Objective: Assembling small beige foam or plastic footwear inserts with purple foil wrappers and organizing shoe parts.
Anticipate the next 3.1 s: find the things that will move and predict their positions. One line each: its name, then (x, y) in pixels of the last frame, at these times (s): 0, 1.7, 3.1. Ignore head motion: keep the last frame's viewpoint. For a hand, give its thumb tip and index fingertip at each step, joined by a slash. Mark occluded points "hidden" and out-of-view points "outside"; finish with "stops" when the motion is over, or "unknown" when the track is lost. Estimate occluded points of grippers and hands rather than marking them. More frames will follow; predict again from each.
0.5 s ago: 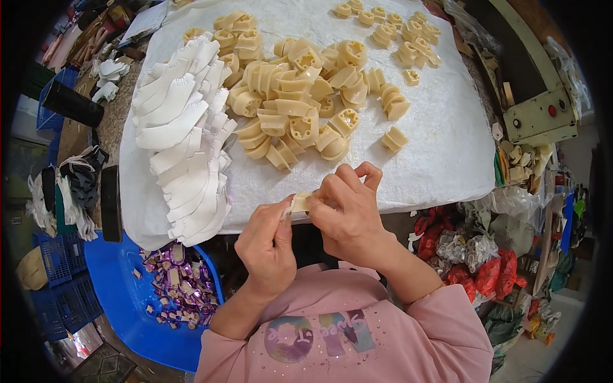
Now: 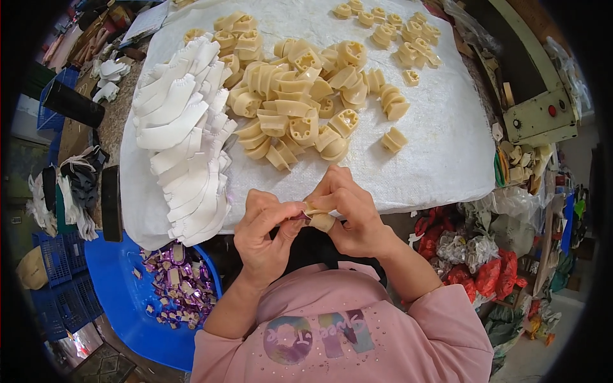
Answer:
left hand: (304, 216)/(299, 204) (300, 227)/(299, 227) (314, 220)/(306, 217)
right hand: (314, 218)/(313, 212) (325, 211)/(313, 194) (327, 219)/(318, 193)

